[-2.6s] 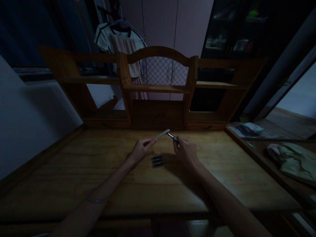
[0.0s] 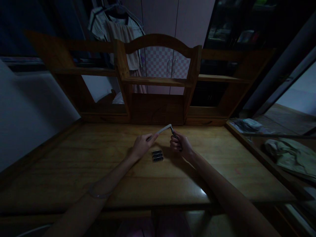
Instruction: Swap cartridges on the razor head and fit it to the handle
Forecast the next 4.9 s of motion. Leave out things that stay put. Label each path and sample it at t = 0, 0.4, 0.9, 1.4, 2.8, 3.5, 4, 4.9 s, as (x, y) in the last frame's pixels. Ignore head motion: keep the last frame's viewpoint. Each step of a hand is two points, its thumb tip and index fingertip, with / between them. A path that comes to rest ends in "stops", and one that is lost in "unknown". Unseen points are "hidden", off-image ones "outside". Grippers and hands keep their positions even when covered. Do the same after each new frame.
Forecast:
right hand: (173, 131)/(178, 141) (175, 130)/(179, 139) (174, 130)/(177, 141) (176, 129)/(179, 140) (176, 129)/(182, 142) (176, 128)/(182, 141) (175, 130)/(179, 141) (174, 132)/(171, 140)

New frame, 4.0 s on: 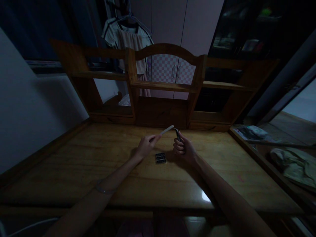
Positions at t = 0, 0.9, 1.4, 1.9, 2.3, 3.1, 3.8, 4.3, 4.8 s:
right hand: (179, 133)/(183, 144) (178, 135)/(175, 143) (180, 134)/(180, 145) stops

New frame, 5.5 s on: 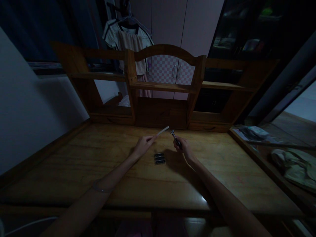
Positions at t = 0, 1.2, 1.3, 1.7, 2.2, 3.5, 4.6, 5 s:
right hand: (178, 136)/(176, 146) (176, 138)/(174, 139) (175, 139)/(173, 139) (174, 142)/(173, 141) (175, 142)/(174, 141) (176, 140)/(176, 140) stops

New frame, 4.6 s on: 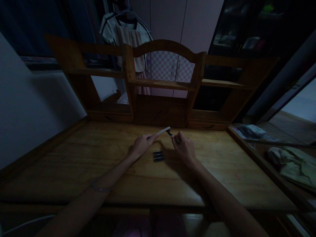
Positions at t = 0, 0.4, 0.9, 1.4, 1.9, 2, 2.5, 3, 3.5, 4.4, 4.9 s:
white toothbrush: (157, 134) (157, 134) (158, 134) (156, 133) (157, 134) (153, 131) (155, 132) (153, 131) (152, 131) (158, 133) (142, 137)
razor handle: (174, 138) (174, 137) (174, 137) (174, 137) (174, 138) (174, 137) (174, 135) (174, 135) (173, 133) (175, 134) (183, 130)
left hand: (157, 136)/(153, 142) (157, 136)/(154, 141) (157, 135)/(154, 140) (156, 135)/(153, 140) (156, 136)/(154, 140) (154, 134)/(152, 137) (156, 134)/(154, 139) (154, 133)/(153, 138) (153, 132)/(151, 138) (156, 134)/(153, 142) (144, 139)/(144, 144)
right hand: (174, 138)/(175, 139) (174, 137)/(176, 139) (174, 137)/(177, 138) (174, 137)/(176, 138) (175, 137)/(176, 138) (175, 137)/(176, 138) (175, 137)/(177, 138) (175, 137)/(176, 138) (175, 135)/(176, 135) (177, 132)/(175, 137) (186, 129)/(182, 133)

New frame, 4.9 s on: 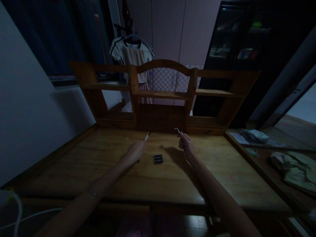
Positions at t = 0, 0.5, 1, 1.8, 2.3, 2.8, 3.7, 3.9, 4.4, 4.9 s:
white toothbrush: (144, 142) (142, 161) stops
razor handle: (180, 135) (179, 136) (177, 136) (177, 138) (177, 137) (169, 139) (166, 145) stops
razor cartridge: (158, 156) (158, 156) (158, 156) (160, 156) (159, 149) (159, 140) (160, 144) stops
left hand: (146, 144)/(145, 149) (152, 149)/(150, 150) (159, 155)/(160, 156) (159, 152)/(160, 154) (159, 149)/(158, 150) (158, 142)/(161, 141) (158, 145)/(161, 139) stops
right hand: (182, 134)/(179, 138) (182, 136)/(179, 139) (179, 137)/(177, 141) (179, 137)/(176, 141) (179, 137)/(177, 140) (171, 139)/(170, 141) (165, 146)/(166, 152) (165, 146)/(166, 152) (164, 146)/(165, 153) (163, 147)/(163, 152)

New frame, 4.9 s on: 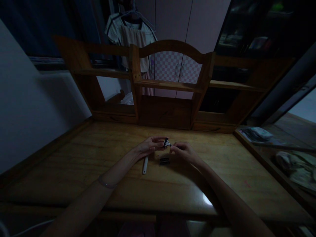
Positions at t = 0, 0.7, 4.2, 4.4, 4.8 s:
razor handle: (173, 146) (173, 148) (172, 141) (174, 139) (171, 133)
razor cartridge: (165, 142) (165, 144) (161, 138) (162, 138) (161, 134)
left hand: (164, 145)/(167, 138) (164, 146)/(167, 140) (159, 139)/(162, 135) (161, 138)/(163, 134) (161, 135)/(164, 131)

